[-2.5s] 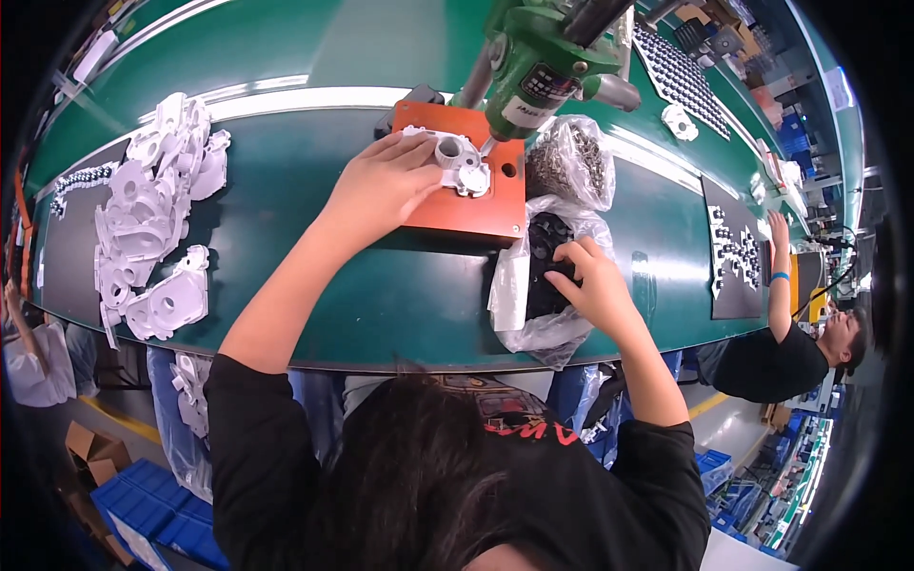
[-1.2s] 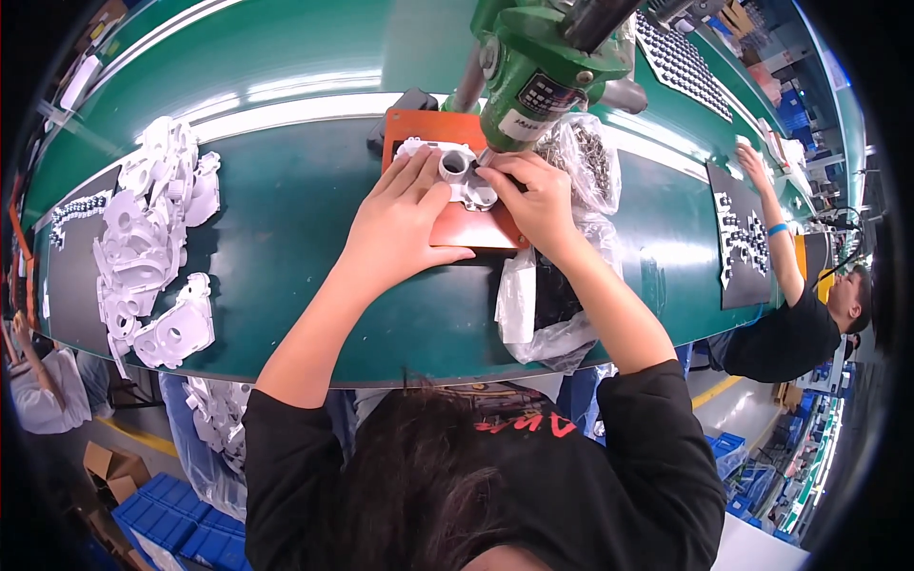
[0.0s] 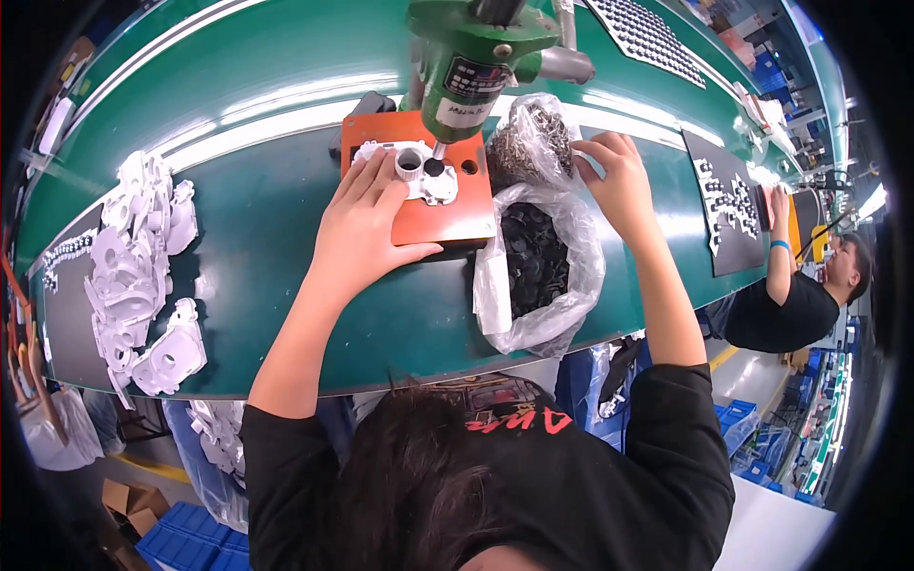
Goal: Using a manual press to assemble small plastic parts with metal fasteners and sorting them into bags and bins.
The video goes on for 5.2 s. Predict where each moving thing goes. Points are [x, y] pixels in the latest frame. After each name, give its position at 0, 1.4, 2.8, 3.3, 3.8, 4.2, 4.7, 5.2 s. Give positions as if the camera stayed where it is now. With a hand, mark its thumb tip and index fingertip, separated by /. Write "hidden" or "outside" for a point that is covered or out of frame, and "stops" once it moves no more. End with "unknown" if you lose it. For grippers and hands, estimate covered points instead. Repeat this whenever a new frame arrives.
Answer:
white plastic housing: [414, 171] [427, 167] [430, 167] [434, 165] [418, 168] [429, 160] [396, 92] [701, 203]
metal press lever with red tip: hidden hidden hidden outside [666, 104] [647, 20] outside outside
left hand: [429, 243]/[401, 182] [429, 242]/[404, 184] [431, 241]/[406, 184] [437, 240]/[417, 176] [414, 243]/[370, 168] [433, 204]/[399, 136] [339, 100]/[319, 88] [279, 178]/[284, 173]
right hand: [579, 160]/[575, 144] [523, 167]/[523, 163] [461, 195]/[446, 165] outside [626, 147]/[615, 134] [776, 84]/[767, 51] [740, 210]/[722, 179] [588, 377]/[583, 381]

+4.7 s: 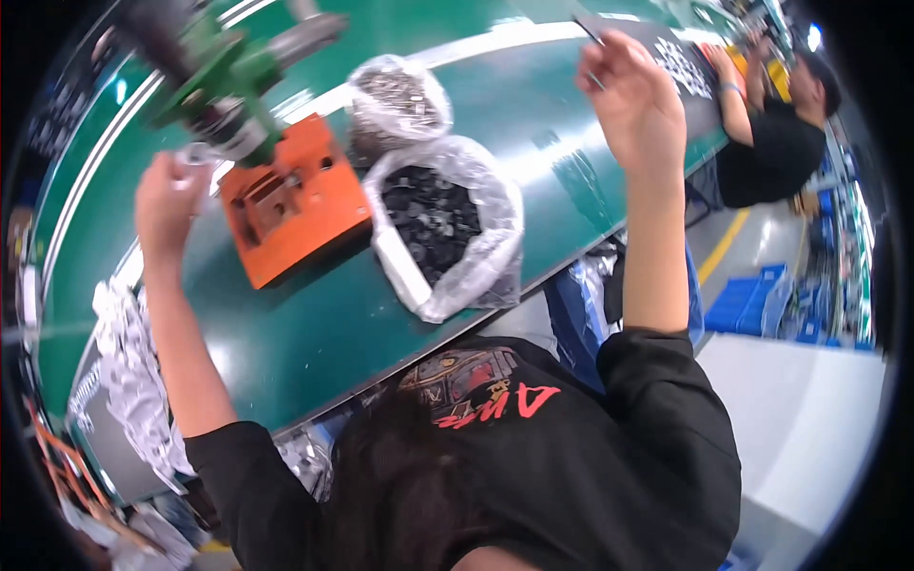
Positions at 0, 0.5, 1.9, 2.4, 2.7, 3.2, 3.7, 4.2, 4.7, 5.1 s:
white plastic housing: [194, 160] [571, 67] stops
black waist bag with straps: [614, 290] [614, 290] [668, 316] [712, 322] [642, 318] [608, 307] [583, 341] [549, 342] [564, 339] [563, 336]
blue plastic-lined bin of white parts: [600, 303] [600, 303] [600, 303] [600, 303] [600, 303] [600, 303] [600, 303] [612, 285] [595, 282] [622, 279]
left hand: [202, 171]/[186, 169] [180, 264]/[189, 254] [593, 330]/[591, 319] [593, 351]/[596, 318] [590, 379]/[598, 348] [525, 359]/[525, 356] [595, 312]/[603, 306] [530, 336]/[549, 318] [533, 331]/[546, 315] [536, 331]/[542, 317]
right hand: [633, 52]/[593, 29] [591, 299]/[588, 304] [671, 324]/[665, 323] [726, 332]/[722, 323] [638, 319]/[632, 323] [625, 283]/[627, 281] [550, 285]/[548, 281] [641, 352]/[668, 354] [640, 370]/[638, 374] [708, 334]/[704, 337]

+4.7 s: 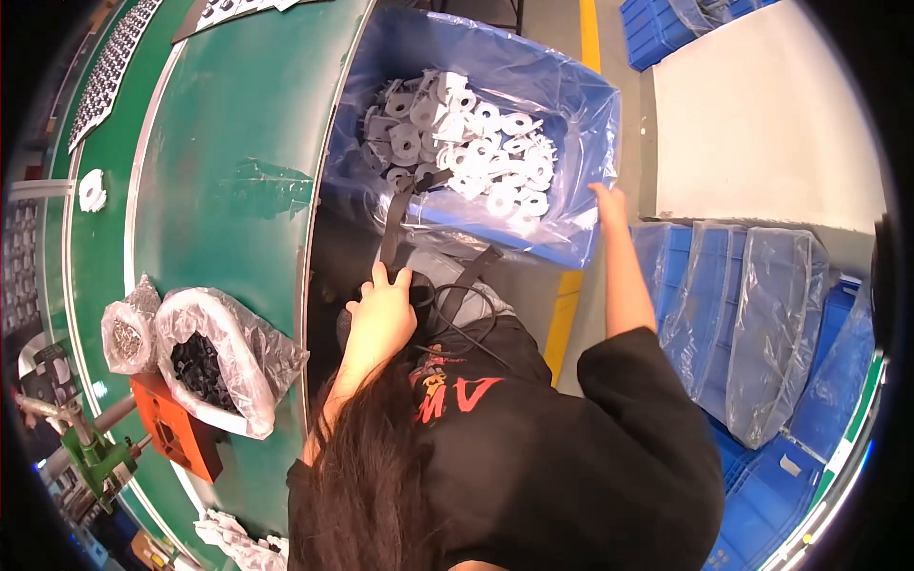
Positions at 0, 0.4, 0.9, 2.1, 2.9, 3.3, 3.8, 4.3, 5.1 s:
black waist bag with straps: [407, 307] [404, 304] [400, 301] [397, 278] [401, 277] [404, 271] [399, 271] [404, 259] [386, 264]
blue plastic-lined bin of white parts: [478, 143] [487, 124] [583, 107] [576, 91] [570, 90] [554, 85] [520, 87] [523, 105] [508, 100]
left hand: [398, 306]/[401, 274] [401, 303]/[400, 280] [396, 305]/[397, 278] [392, 295]/[394, 260] [395, 286]/[396, 258] [397, 284]/[398, 254] [392, 280]/[391, 250] [395, 274]/[400, 243] [346, 279]/[340, 262]
right hand: [591, 187]/[596, 189] [618, 96]/[619, 102] [668, 29]/[685, 31] [668, 8]/outside [674, 26]/[674, 8] outside/[674, 1] [645, 48]/[647, 52] [652, 103]/[653, 105] [484, 187]/[483, 179]

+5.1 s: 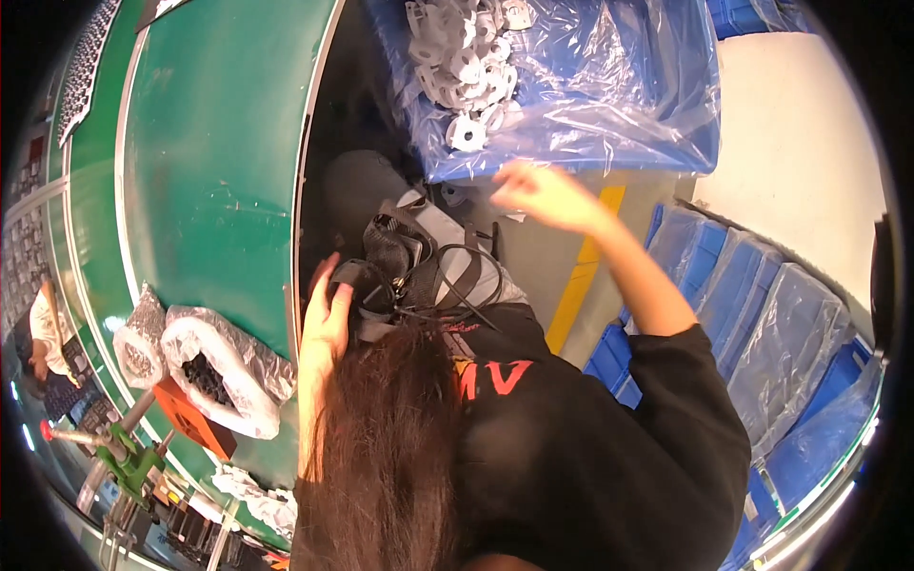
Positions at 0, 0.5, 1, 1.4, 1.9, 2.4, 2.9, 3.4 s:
black waist bag with straps: [388, 264] [397, 284] [411, 275] [393, 335] [403, 273] [401, 284] [402, 297] [391, 307]
left hand: [344, 282]/[340, 257] [286, 379]/[290, 351] [273, 438]/[243, 410] [247, 423]/[228, 425] [259, 453]/[242, 462] [271, 488]/[256, 499] [286, 488]/[217, 456] outside/[170, 566]
right hand: [508, 188]/[510, 169] [448, 242]/[446, 238] [490, 209]/[485, 209] [477, 232]/[472, 227] [457, 197]/[436, 196] [443, 181]/[430, 180] [414, 234]/[430, 199] [397, 237]/[404, 207]

